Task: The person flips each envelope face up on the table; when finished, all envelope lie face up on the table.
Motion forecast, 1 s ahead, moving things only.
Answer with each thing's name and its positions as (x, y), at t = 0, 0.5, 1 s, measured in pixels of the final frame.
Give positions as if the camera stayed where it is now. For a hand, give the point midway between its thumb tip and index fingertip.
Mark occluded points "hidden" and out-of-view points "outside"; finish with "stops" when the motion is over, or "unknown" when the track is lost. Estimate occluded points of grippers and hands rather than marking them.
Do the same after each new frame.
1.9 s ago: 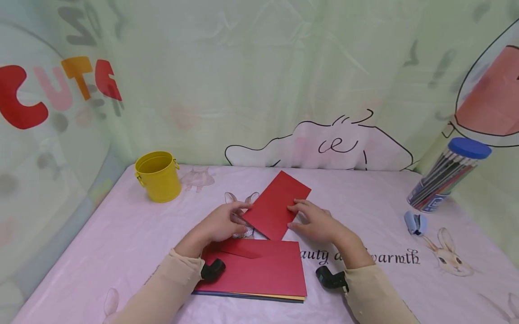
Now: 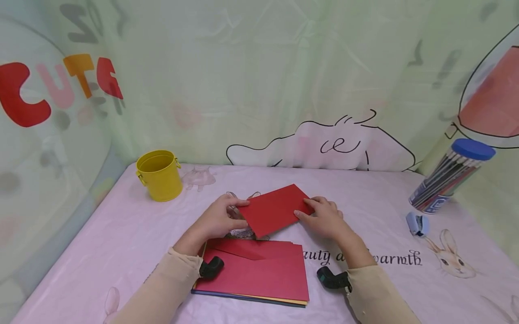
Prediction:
left hand: (261, 214) (260, 214) (254, 198)
right hand: (313, 206) (316, 194) (318, 191)

